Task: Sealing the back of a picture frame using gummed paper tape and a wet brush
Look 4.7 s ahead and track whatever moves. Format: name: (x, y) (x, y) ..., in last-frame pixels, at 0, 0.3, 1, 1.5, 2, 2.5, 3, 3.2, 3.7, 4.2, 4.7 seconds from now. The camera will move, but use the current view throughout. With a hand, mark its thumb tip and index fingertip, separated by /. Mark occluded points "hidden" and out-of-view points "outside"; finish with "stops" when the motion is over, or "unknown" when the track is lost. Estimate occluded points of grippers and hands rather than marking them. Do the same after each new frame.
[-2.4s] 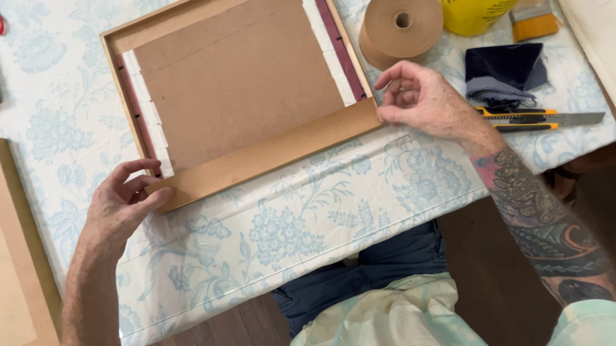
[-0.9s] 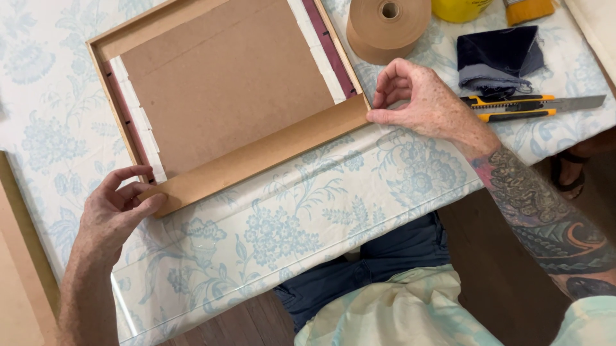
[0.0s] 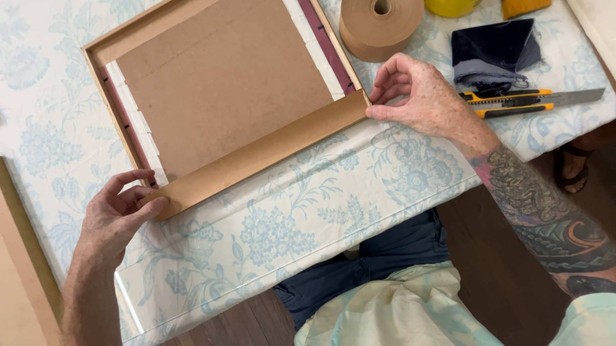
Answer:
strip of brown gummed paper tape: (258, 154) (259, 154) (258, 153) (262, 153) (262, 154) (249, 164) (234, 172) (271, 146) stops
left hand: (162, 200)/(154, 175) (161, 200)/(154, 175) (161, 201)/(155, 176) (160, 200)/(155, 175) (162, 200)/(156, 178) (162, 200)/(150, 179) (162, 210)/(149, 183) (164, 213)/(146, 183) (149, 209)/(138, 185) (159, 215)/(140, 183) (164, 219)/(149, 212)
right hand: (367, 115)/(377, 89) (366, 115)/(377, 88) (363, 114)/(375, 86) (374, 89)/(382, 78) (364, 115)/(374, 86) unknown

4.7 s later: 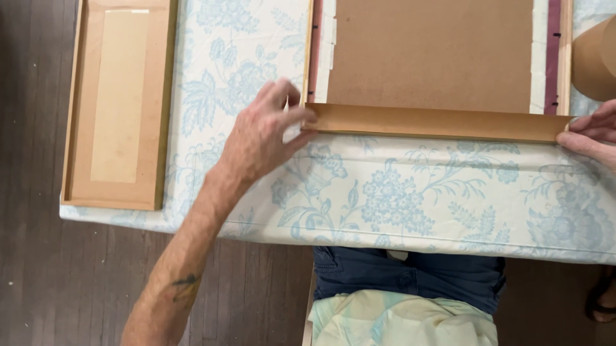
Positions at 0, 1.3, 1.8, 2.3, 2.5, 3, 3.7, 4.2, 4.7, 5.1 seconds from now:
strip of brown gummed paper tape: (436, 122) (438, 123) (437, 123) (432, 112) (422, 114) (416, 121) (448, 114) (459, 119) (521, 122) (521, 122)
left hand: (316, 129)/(311, 115) (305, 123)/(306, 132) (310, 124)/(303, 135) (352, 127)/(350, 132) (350, 124)/(346, 134) (343, 128)/(339, 139) (313, 135)/(307, 138) (313, 132)/(312, 131) outside outside
right hand: (563, 139)/(593, 117) (563, 137)/(587, 119) (561, 139)/(594, 118) (403, 138)/(406, 140) (381, 133)/(381, 136) (381, 133)/(380, 139) (385, 134)/(380, 134) (544, 141)/(546, 150) outside outside

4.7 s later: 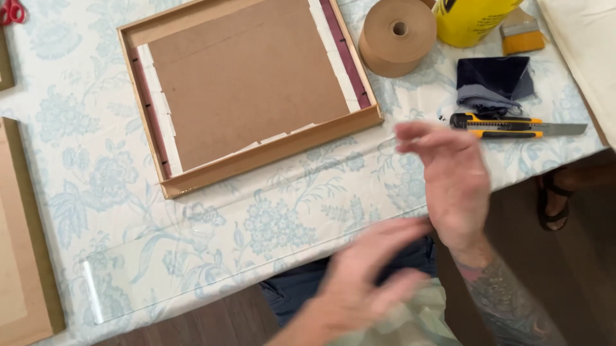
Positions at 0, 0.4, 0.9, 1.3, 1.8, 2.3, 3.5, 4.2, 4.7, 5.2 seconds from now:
strip of brown gummed paper tape: (272, 152) (272, 152) (269, 156) (267, 153) (268, 151) (270, 151) (272, 155) (269, 155) (280, 152) (262, 159)
left hand: (415, 277)/(411, 229) (461, 290)/(429, 175) (311, 152)/(311, 153) (310, 144)/(311, 149) (310, 145)/(311, 155) (307, 154)/(307, 158) (253, 206)/(208, 180) (181, 242)/(163, 216) (394, 241)/(389, 184) (183, 204)/(172, 201)
right hand: (475, 175)/(432, 145) (446, 325)/(402, 227) (334, 146)/(333, 139) (331, 138)/(329, 142) (328, 139)/(329, 144) (321, 148)/(315, 148) (361, 132)/(365, 136) (362, 142)/(362, 137) (375, 223)/(368, 176) (365, 134)/(365, 130)

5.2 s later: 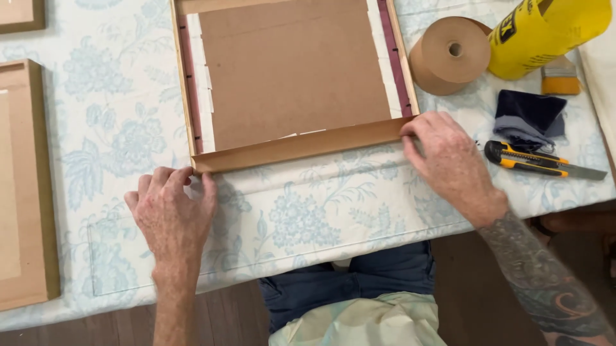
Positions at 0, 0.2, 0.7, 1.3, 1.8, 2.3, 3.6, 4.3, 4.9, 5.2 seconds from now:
strip of brown gummed paper tape: (304, 145) (306, 144) (295, 146) (287, 145) (300, 141) (303, 143) (285, 140) (303, 140) (311, 153) (317, 149)
left hand: (205, 179)/(195, 173) (209, 180)/(201, 176) (208, 180)/(198, 176) (202, 180)/(192, 182) (208, 181)/(207, 169) (207, 176)/(207, 171) (192, 173)/(182, 160) (204, 177)/(200, 170) (206, 186)/(201, 178) (212, 185)/(202, 173)
right hand: (403, 139)/(403, 135) (405, 134)/(407, 131) (351, 144)/(350, 141) (221, 170)/(220, 169) (230, 168)/(230, 168) (385, 152)/(388, 143) (227, 177)/(223, 165) (357, 151)/(356, 143) (412, 147)/(414, 138) (378, 148)/(371, 141)

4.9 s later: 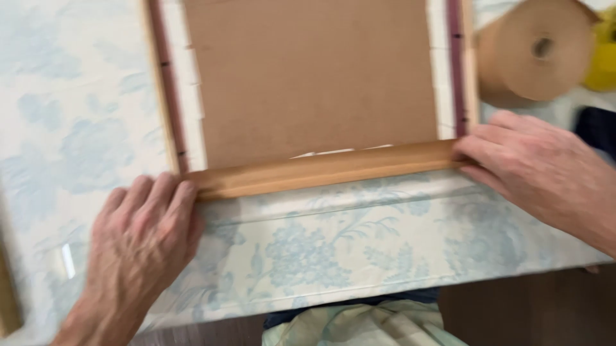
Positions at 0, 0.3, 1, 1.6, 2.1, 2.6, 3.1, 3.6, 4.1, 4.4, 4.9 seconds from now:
strip of brown gummed paper tape: (329, 169) (345, 159) (344, 158) (317, 169) stops
folded dark blue cloth: (598, 127) (598, 127) (598, 127) (598, 127) (598, 127) (481, 137) (409, 147) (277, 151) (238, 115) (204, 112) (200, 116)
left hand: (192, 203)/(186, 194) (201, 201)/(187, 186) (196, 201)/(182, 193) (193, 198)/(179, 204) (184, 200)/(178, 181) (222, 215)/(185, 184) (220, 222)/(173, 186) (185, 222)/(136, 186) (257, 231)/(201, 194) (252, 227)/(203, 198) (254, 225)/(204, 198)
right hand: (461, 167)/(465, 156) (415, 165)/(408, 155) (257, 195)/(244, 182) (452, 168)/(447, 161) (505, 172)/(522, 138) (479, 186)/(468, 164) (368, 180)/(352, 169) (232, 203)/(214, 187) (223, 177)/(199, 177) (204, 173)/(160, 176) (208, 172)/(164, 176)

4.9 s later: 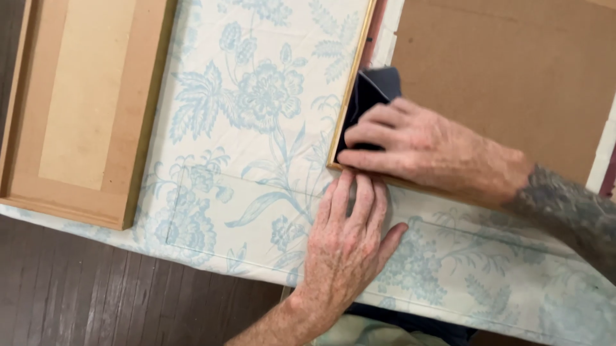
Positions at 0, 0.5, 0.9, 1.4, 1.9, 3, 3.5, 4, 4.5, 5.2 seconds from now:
folded dark blue cloth: (368, 108) (413, 117) (600, 174) (605, 167) (590, 169) (426, 150) (540, 181) outside (507, 155) (381, 116)
left hand: (405, 222)/(375, 181) (408, 224)/(381, 184) (409, 218)/(385, 185) (401, 216)/(381, 188) (411, 233)/(380, 183) (374, 92)/(380, 43) (361, 101)/(376, 48) (362, 102)/(371, 50) (354, 103)/(358, 46) (351, 99)/(362, 47)
right hand: (377, 159)/(344, 149) (412, 182)/(385, 178) (593, 235)/(576, 232) outside/(603, 214) (581, 209)/(548, 210) (402, 199)/(386, 182) (520, 229)/(505, 217) (615, 256)/(595, 238) (508, 209)/(477, 195) (370, 175)/(352, 170)

